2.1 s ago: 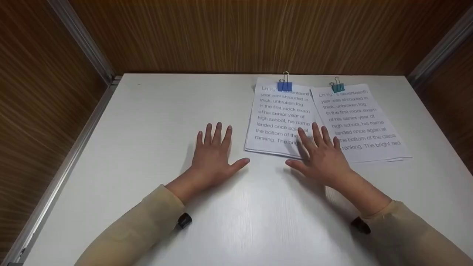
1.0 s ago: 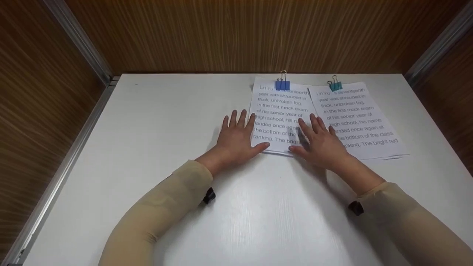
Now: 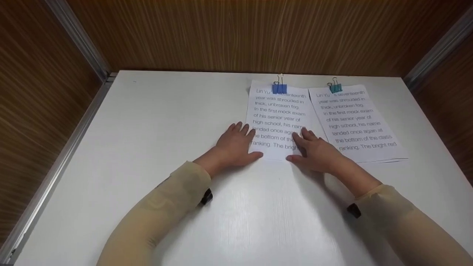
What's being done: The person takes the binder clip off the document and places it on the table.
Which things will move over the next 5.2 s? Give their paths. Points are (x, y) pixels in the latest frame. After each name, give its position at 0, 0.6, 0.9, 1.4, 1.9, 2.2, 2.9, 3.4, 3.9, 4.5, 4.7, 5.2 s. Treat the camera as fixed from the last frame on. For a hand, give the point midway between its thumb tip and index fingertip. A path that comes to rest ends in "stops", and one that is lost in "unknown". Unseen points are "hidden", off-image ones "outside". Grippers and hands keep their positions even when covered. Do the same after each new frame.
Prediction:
stack of printed pages: (278, 120) (273, 127) (271, 131) (269, 140) (267, 150) (267, 156) (267, 163) stops
blue binder clip: (279, 88) (275, 93) (272, 97) (268, 104) (266, 111) (265, 115) (264, 120) stops
left hand: (261, 139) (257, 148) (256, 154) (254, 164) (252, 175) (251, 182) (250, 190) stops

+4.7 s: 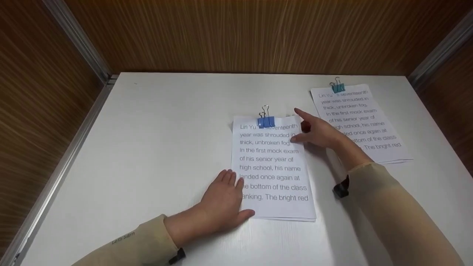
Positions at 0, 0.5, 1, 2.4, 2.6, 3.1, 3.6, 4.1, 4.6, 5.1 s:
stack of printed pages: (270, 166) (270, 165) (271, 166) (270, 181) (270, 181) (271, 182) (270, 183) (271, 183) (272, 180) (273, 178)
blue binder clip: (266, 121) (266, 121) (266, 118) (260, 128) (259, 127) (260, 127) (259, 130) (243, 116) (200, 117) (171, 126)
left hand: (252, 193) (252, 193) (252, 194) (258, 106) (260, 105) (261, 106) (262, 108) (242, 97) (197, 99) (167, 109)
right hand: (296, 121) (297, 120) (299, 121) (297, 129) (297, 129) (297, 129) (297, 131) (297, 131) (300, 130) (301, 129)

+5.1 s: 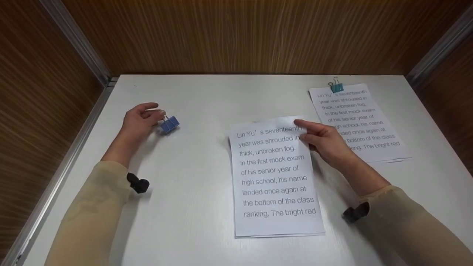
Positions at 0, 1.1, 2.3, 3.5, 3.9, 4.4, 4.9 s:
stack of printed pages: (273, 176) (271, 175) (275, 173) (266, 166) (249, 160) (226, 156) (216, 153)
blue binder clip: (169, 124) (160, 128) stops
left hand: (166, 107) (156, 110) (233, 144) (248, 178) (232, 171) (209, 166) (198, 164)
right hand: (300, 127) (300, 127) (304, 134) (299, 185) (282, 177) (258, 170) (246, 167)

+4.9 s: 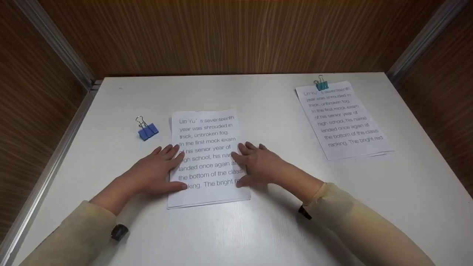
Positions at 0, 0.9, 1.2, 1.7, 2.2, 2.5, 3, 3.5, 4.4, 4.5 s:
stack of printed pages: (341, 120) (341, 120) (341, 120) (341, 120) (341, 120) (341, 120) (340, 119) (332, 120) (313, 130) (308, 132)
teal binder clip: (322, 86) (322, 86) (322, 86) (322, 86) (322, 86) (322, 86) (322, 86) (318, 86) (299, 93) (296, 94)
left hand: (190, 167) (184, 167) (185, 167) (229, 149) (304, 158) (326, 164) unknown

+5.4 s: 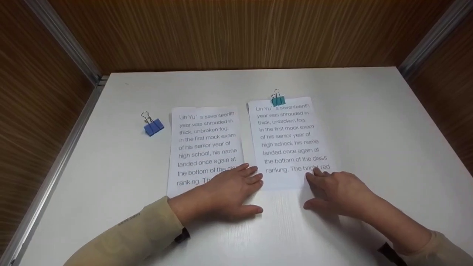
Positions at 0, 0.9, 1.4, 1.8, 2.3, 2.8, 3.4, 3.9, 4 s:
teal binder clip: (278, 100) (276, 102) (276, 102) (276, 102) (276, 101) (276, 101) (276, 92) (285, 87) (285, 88)
left hand: (267, 193) (262, 195) (261, 194) (261, 194) (262, 194) (261, 195) (262, 195) (266, 180) (269, 159)
right hand: (310, 188) (326, 101) (316, 96) (311, 101) (313, 101) (310, 104) (312, 98) (322, 95) (322, 96)

